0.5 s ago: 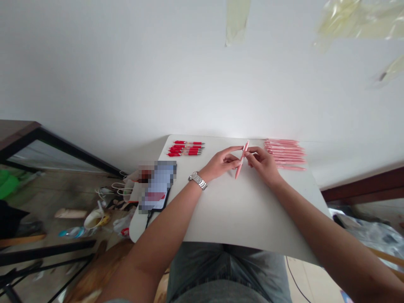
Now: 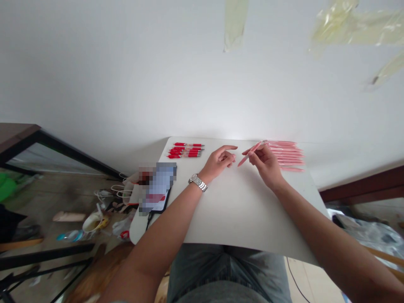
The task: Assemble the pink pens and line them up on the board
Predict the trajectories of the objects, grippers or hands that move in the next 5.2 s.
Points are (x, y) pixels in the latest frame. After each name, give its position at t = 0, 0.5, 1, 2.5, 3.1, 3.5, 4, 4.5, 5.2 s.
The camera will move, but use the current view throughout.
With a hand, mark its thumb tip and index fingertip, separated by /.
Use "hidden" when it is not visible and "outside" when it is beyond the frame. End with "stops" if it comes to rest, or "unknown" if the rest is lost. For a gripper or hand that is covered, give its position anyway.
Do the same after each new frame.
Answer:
pink pen: (250, 153) (277, 139) (281, 139) stops
left hand: (237, 156)/(238, 150) (231, 149)/(232, 153) (230, 149)/(231, 156) (229, 148)/(230, 156) (227, 149)/(229, 156) (230, 150)/(231, 156) (232, 151)/(232, 155) (224, 145)/(224, 147) (192, 146)/(194, 145)
right hand: (250, 153)/(250, 153) (270, 141)/(268, 137) (279, 142)/(275, 139) (285, 140)/(281, 140) (243, 153)/(248, 157) (238, 160)/(242, 164) (237, 158)/(240, 162) stops

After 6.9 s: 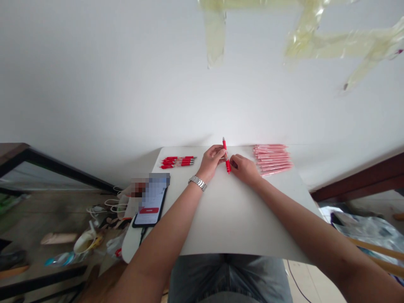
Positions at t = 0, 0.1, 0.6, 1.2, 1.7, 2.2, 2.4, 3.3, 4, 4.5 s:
red pen with clear barrel: (226, 155) (226, 155) (226, 155) (229, 154) (231, 154) (231, 156) (231, 156) (234, 160) stops
left hand: (227, 150)/(225, 149) (227, 150)/(225, 149) (227, 150)/(226, 149) (227, 151)/(226, 150) (228, 151)/(226, 151) (220, 146)/(219, 146) (220, 146)/(220, 146) (228, 153)/(230, 151) (228, 152)/(230, 151) (200, 175)/(195, 161)
right hand: (231, 165)/(233, 167) (231, 165)/(233, 167) (232, 165)/(233, 167) (235, 155)/(235, 160) (232, 158)/(233, 158) stops

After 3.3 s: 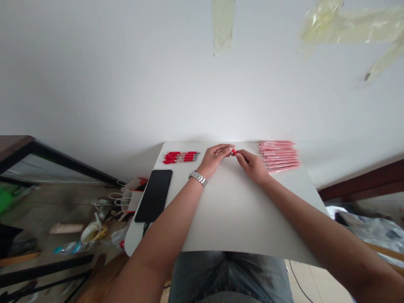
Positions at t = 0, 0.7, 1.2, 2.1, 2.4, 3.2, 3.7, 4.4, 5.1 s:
left hand: (232, 148)/(234, 147) (232, 148)/(234, 147) (202, 171)/(198, 156) (209, 169)/(206, 159) (224, 152)/(222, 148) (232, 148)/(235, 147) stops

